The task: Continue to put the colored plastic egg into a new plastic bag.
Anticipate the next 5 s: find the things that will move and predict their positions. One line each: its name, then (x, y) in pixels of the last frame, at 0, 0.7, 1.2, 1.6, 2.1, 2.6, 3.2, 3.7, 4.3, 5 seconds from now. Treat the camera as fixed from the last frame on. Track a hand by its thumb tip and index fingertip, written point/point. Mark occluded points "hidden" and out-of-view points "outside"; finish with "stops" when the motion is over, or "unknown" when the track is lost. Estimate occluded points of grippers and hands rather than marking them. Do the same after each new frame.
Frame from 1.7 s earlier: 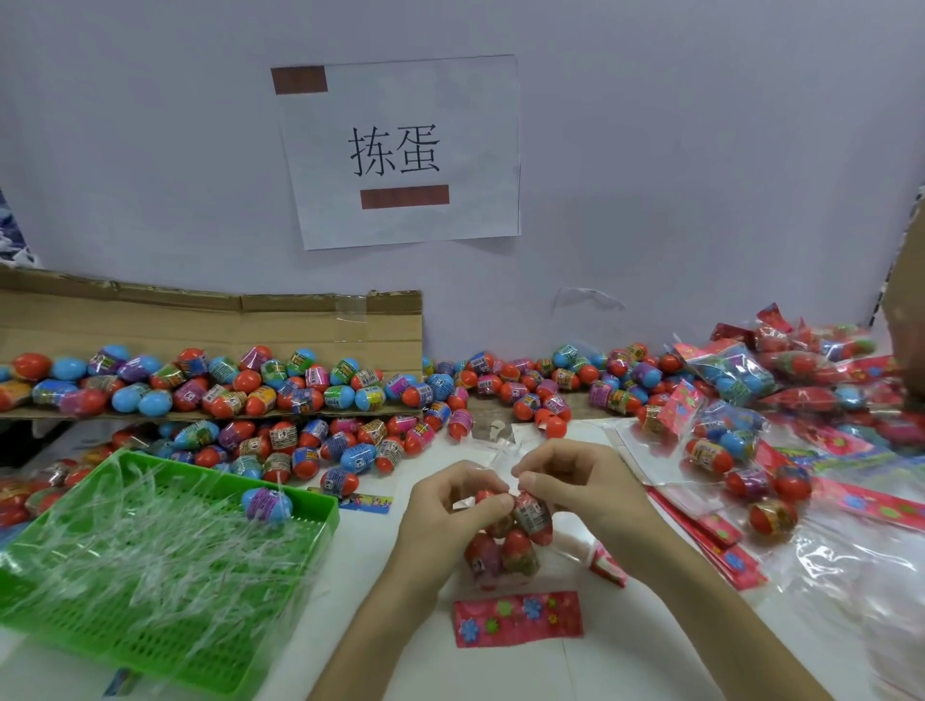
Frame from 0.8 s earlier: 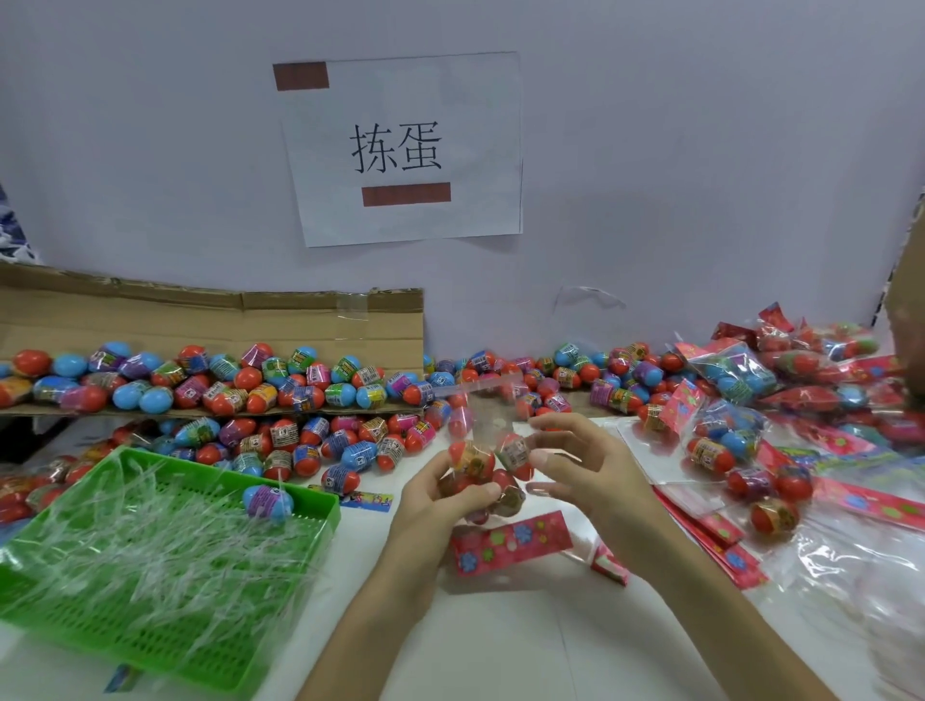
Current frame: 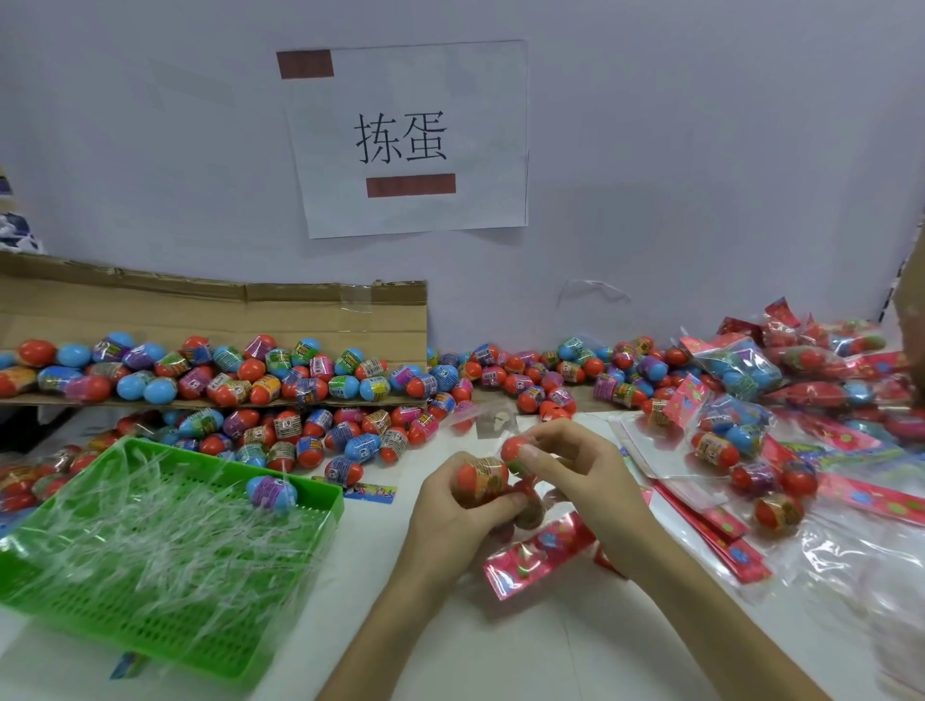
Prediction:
clear bag of four red eggs with floral header: (510, 507) (508, 510) (514, 519) (508, 522) (505, 513) (503, 426) (530, 284) (516, 295) (516, 295) (532, 314)
left hand: (524, 496)/(506, 479) (522, 507)/(503, 478) (488, 460)/(506, 465) (481, 471)/(498, 462) (461, 442)/(493, 443) (442, 351)/(476, 353) (491, 204)/(512, 203) (505, 223)/(512, 220) (513, 246)/(528, 234) (535, 255)/(557, 246)
right hand: (518, 448)/(519, 442) (517, 453)/(524, 449) (521, 465)/(528, 453) (502, 472)/(511, 465) (525, 442)/(512, 448) (515, 332)/(503, 357) (562, 205)/(554, 221) (512, 223)/(514, 204) (506, 235)/(505, 224) (541, 237)/(535, 236)

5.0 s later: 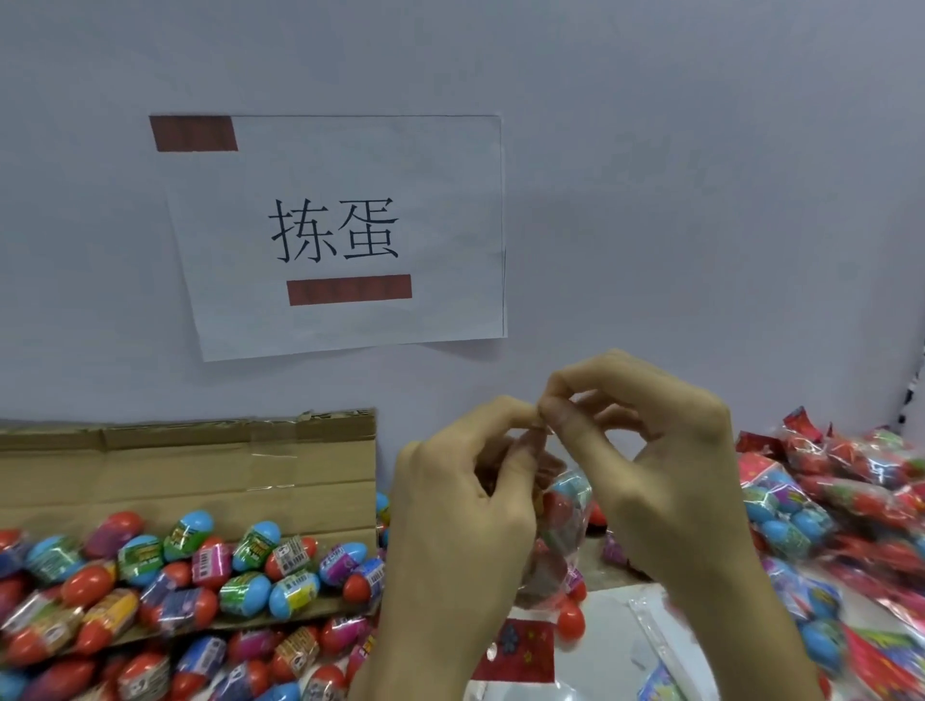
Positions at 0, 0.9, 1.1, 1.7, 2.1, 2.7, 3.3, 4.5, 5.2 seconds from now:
clear bag of four red eggs with floral header: (546, 549) (518, 575) (516, 587) (519, 585) (466, 551) (427, 525) (447, 533) (506, 508) (528, 485)
thin clear adhesive backing strip: hidden hidden hidden (544, 443) (598, 408) hidden hidden hidden hidden
left hand: (539, 431)/(578, 431) (521, 446)/(553, 458) (523, 458)/(556, 465) (537, 448)/(556, 459) (424, 408)/(448, 413) (351, 393)/(377, 388) (379, 390)/(404, 386) (435, 388)/(435, 385) (460, 393)/(487, 361)
right hand: (548, 408)/(540, 407) (527, 435)/(523, 437) (540, 434)/(531, 439) (536, 418)/(541, 426) (637, 386)/(637, 401) (631, 415)/(641, 329) (797, 435)/(667, 397) (530, 405)/(516, 404) (568, 384)/(557, 373)

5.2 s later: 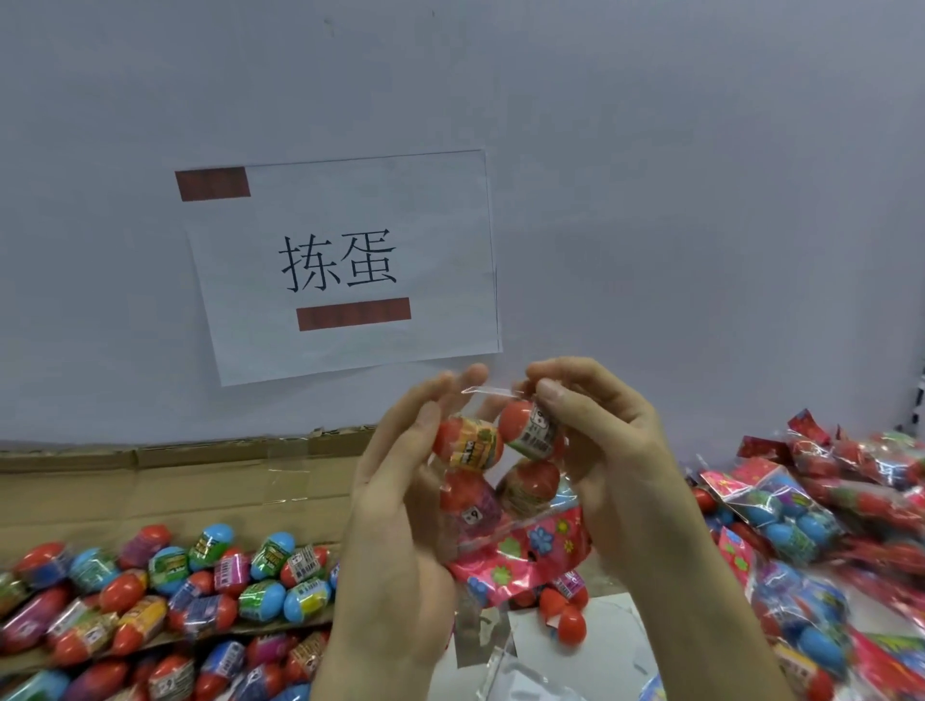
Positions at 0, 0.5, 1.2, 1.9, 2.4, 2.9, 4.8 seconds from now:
clear bag of four red eggs with floral header: (502, 484) (498, 472) (474, 486) (485, 480) (516, 499) (549, 498) hidden
left hand: (439, 404)/(461, 374) (451, 416)/(462, 376) (419, 425)/(414, 398) (417, 423)/(429, 396) (446, 438)/(442, 448) (468, 470)/(467, 475) unknown
right hand: (538, 392)/(527, 383) (552, 395)/(530, 380) (511, 408)/(492, 400) (540, 405)/(523, 400) (555, 417)/(570, 445) (558, 395)/(581, 418) unknown

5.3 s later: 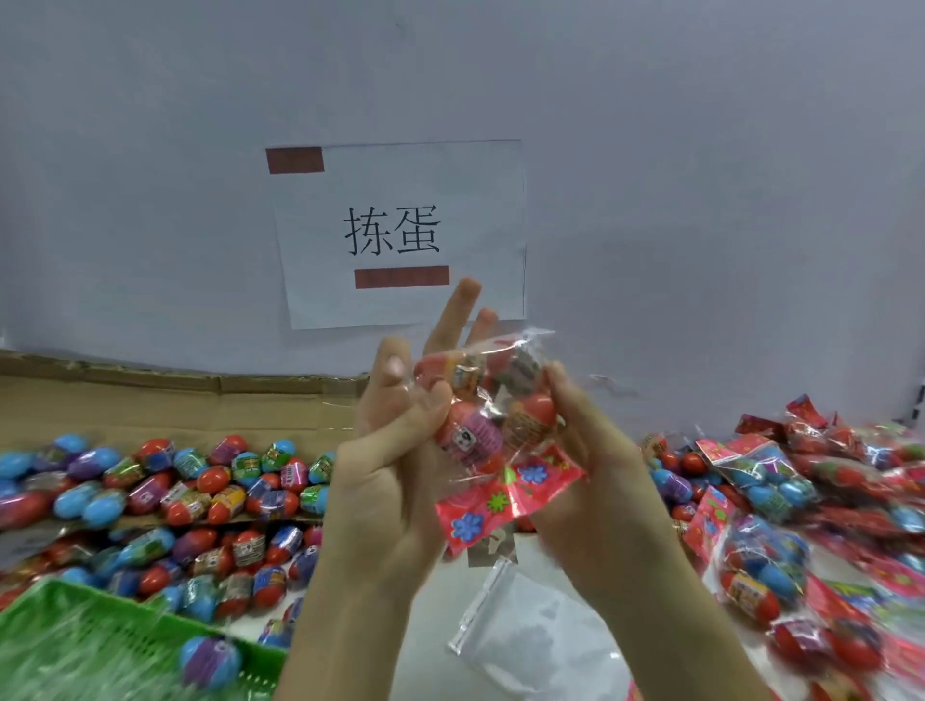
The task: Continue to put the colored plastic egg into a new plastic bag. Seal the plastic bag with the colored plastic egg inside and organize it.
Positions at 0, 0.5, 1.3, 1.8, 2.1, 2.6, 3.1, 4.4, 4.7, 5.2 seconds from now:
clear bag of four red eggs with floral header: hidden (511, 601) outside (807, 584) outside outside outside hidden hidden hidden
clear plastic bag with pink-red header: (542, 639) (542, 639) (542, 639) (542, 639) (543, 653) (543, 644) (553, 642) (505, 589) (514, 590) (493, 563)

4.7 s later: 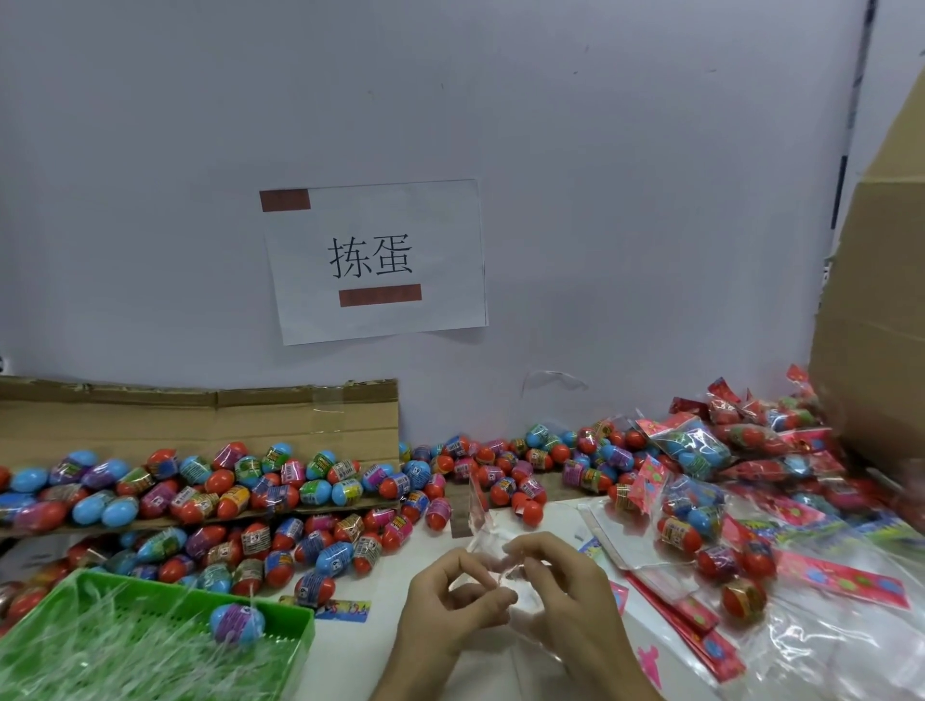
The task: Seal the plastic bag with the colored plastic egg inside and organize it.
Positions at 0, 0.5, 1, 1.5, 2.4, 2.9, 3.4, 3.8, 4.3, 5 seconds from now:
clear plastic bag with pink-red header: (491, 542) (473, 522) (469, 533) (495, 520) (405, 557) (407, 553) (409, 549) (410, 547) (405, 551) (392, 549)
bunch of red and blue plastic eggs: (217, 481) (217, 481) (217, 481) (217, 481) (217, 481) (326, 480) (435, 478) (522, 476) stops
left hand: (518, 600)/(495, 599) (495, 583)/(476, 583) (488, 583)/(477, 571) (528, 562)/(510, 607) (448, 560)/(462, 552) unknown
right hand: (529, 566)/(504, 557) (488, 600)/(473, 563) (511, 575)/(495, 548) (547, 542)/(527, 515) (377, 495)/(381, 437) unknown

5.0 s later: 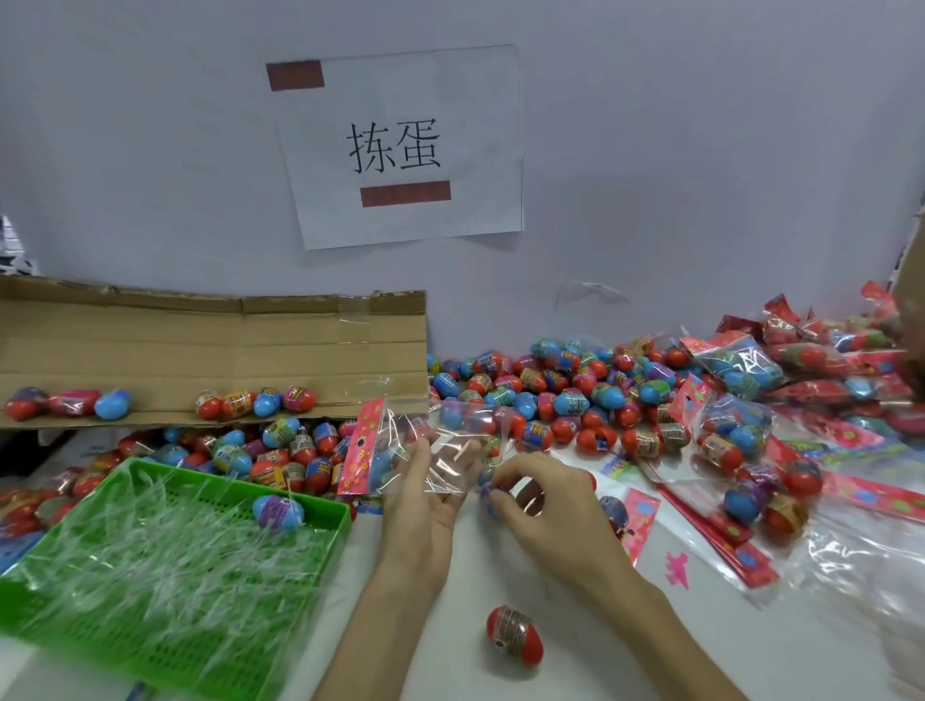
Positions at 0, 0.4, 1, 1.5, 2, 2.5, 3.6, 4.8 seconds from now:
clear plastic bag with pink-red header: (422, 451) (440, 453) (442, 458) (425, 455) (417, 454) (442, 449) (448, 449) (457, 452)
blue egg with purple label: (493, 499) (509, 444) (510, 447) (460, 454) (456, 451) (446, 458) (447, 459) (436, 458)
red egg with dark label: (515, 636) (515, 636) (515, 636) (515, 636) (495, 499) (479, 449) (479, 442) (467, 440)
red egg with pink-purple label: hidden hidden hidden hidden hidden hidden (507, 459) (485, 469)
red egg with blue label: (611, 515) (611, 515) (611, 515) (611, 515) (611, 515) (611, 515) hidden (522, 448)
left hand: (427, 437)/(449, 428) (435, 437)/(462, 423) (437, 437)/(471, 425) (457, 451)/(458, 427) (445, 447)/(442, 428) (477, 455)/(485, 448) (486, 456)/(495, 445) (489, 460)/(496, 450)
right hand: (494, 493)/(491, 491) (514, 455)/(520, 437) (516, 453)/(522, 436) (498, 474)/(500, 473) (502, 480)/(496, 470) (501, 473)/(482, 462) (516, 472)/(512, 454) (531, 463)/(529, 444)

